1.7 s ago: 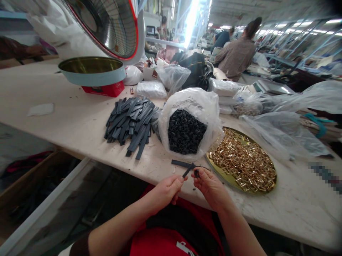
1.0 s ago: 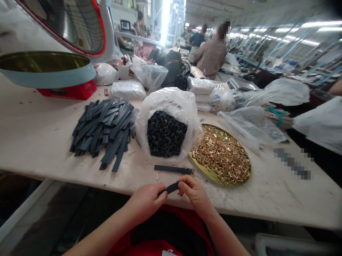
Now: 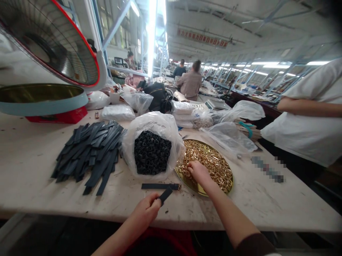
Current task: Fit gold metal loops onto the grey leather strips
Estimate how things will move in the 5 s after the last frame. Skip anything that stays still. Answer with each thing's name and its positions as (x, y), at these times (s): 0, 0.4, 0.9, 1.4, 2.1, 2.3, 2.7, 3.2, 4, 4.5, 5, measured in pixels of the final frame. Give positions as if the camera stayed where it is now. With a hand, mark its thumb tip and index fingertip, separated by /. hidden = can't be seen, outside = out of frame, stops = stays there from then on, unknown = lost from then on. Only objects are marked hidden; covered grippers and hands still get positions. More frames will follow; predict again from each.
grey leather strip: (163, 197) (165, 200) (163, 198) (163, 207) (165, 217) (165, 220) (165, 216) (156, 196) (157, 202) (163, 212) (160, 212)
gold metal loop: hidden (189, 169) (173, 192) (168, 202) (162, 220) (162, 223) (160, 218) hidden hidden (160, 215) (165, 210)
small black keeper loop: hidden hidden hidden hidden hidden hidden hidden (166, 169) (163, 197) (164, 211) hidden
left hand: (161, 200)/(161, 206) (165, 204)/(164, 211) (160, 202)/(160, 208) (164, 212)/(168, 209) (165, 221)/(162, 227) (165, 224)/(162, 231) (162, 222)/(157, 229) (158, 198)/(161, 198) (159, 204)/(160, 211) (160, 220)/(165, 206) (164, 212)/(157, 209)
right hand: (190, 167)/(189, 168) (191, 168)/(190, 170) (172, 190)/(174, 195) (169, 202)/(171, 201) (168, 213)/(168, 219) (167, 217)/(169, 221) (163, 217)/(166, 219) (166, 172)/(165, 174) (165, 200)/(168, 202) (165, 215)/(164, 213) (166, 211)/(164, 214)

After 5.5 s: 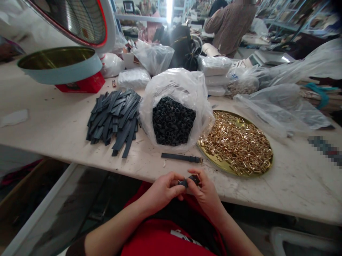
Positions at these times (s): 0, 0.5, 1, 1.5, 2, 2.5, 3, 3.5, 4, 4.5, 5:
grey leather strip: (184, 183) (185, 192) (186, 197) (178, 163) stops
grey leather strip: hidden hidden hidden hidden hidden (121, 152) (150, 172) (152, 178) (170, 163) (175, 185) (178, 172)
gold metal loop: (197, 180) (195, 187) (199, 196) (198, 185) (198, 175) (198, 166) stops
small black keeper loop: hidden hidden hidden hidden hidden hidden hidden (180, 135) (180, 159) (179, 183) (181, 168)
left hand: (185, 190)/(186, 184) (187, 197)/(190, 197) (190, 203)/(183, 217) (138, 143)/(136, 141) (122, 141)/(122, 142) (125, 154)/(123, 155) (141, 182)/(147, 183) (161, 161)/(165, 159) (170, 164)/(172, 169) (176, 187)/(175, 196) (178, 176)/(181, 172)
right hand: (188, 180)/(188, 176) (190, 187)/(189, 188) (191, 196)/(188, 198) (192, 164)/(195, 158) (191, 168)/(192, 163) (171, 188)/(168, 186) (145, 186)/(138, 186) (181, 138)/(179, 140) (182, 160)/(183, 163) (181, 186)/(184, 180) (196, 162)/(195, 161)

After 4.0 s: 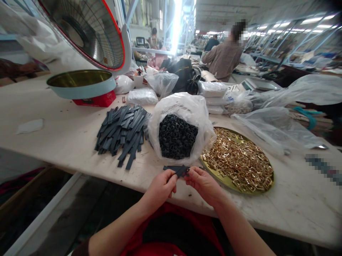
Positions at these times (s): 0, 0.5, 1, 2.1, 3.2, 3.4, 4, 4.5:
grey leather strip: (177, 175) (182, 198) (184, 185) (202, 188) (193, 195) (194, 196) (196, 207) (195, 210)
gold metal loop: hidden hidden hidden (213, 197) (197, 194) (192, 195) (190, 207) (190, 212)
small black keeper loop: (186, 171) (186, 196) (187, 181) hidden hidden hidden hidden hidden
left hand: (177, 176)/(179, 182) (183, 200)/(181, 210) (185, 188)/(187, 185) (216, 196)/(204, 199) (194, 199)/(194, 208) (194, 202)/(193, 203) (194, 210)/(190, 218) (193, 214)/(188, 219)
right hand: (189, 172)/(189, 176) (188, 198)/(190, 193) (201, 175)/(200, 174) (219, 202)/(209, 198) (201, 193)/(198, 190) (194, 198)/(194, 198) (198, 207)/(198, 210) (194, 221)/(192, 213)

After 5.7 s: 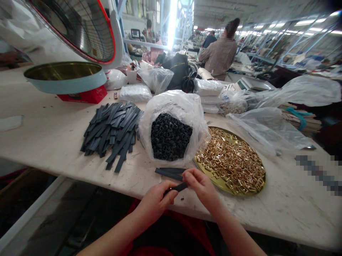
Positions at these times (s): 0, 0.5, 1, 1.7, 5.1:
grey leather strip: (176, 189) (158, 182) (166, 200) (165, 198) (137, 218)
gold metal loop: (169, 190) hidden hidden (172, 196) hidden
small black keeper loop: hidden (185, 145) (172, 198) hidden hidden
left hand: (175, 191)/(178, 190) (166, 179)/(165, 185) (169, 203)/(170, 208) (170, 198)/(165, 192) (133, 228)/(134, 235)
right hand: (186, 173)/(183, 178) (184, 149)/(184, 144) (172, 203)/(173, 194) (172, 199)/(168, 201) (138, 214)/(139, 219)

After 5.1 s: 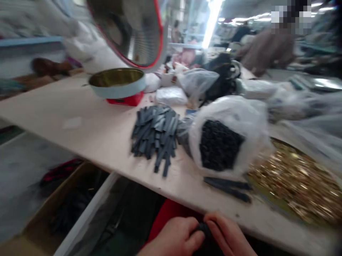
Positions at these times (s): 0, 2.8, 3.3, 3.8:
grey leather strip: hidden (238, 197) (260, 223) (229, 191)
left hand: (204, 240)/(203, 246) (249, 195)/(229, 192) (254, 209)/(247, 203) (235, 190)/(228, 192)
right hand: (206, 225)/(204, 230) (304, 235)/(270, 226) (295, 218)/(282, 217) (270, 203)/(254, 207)

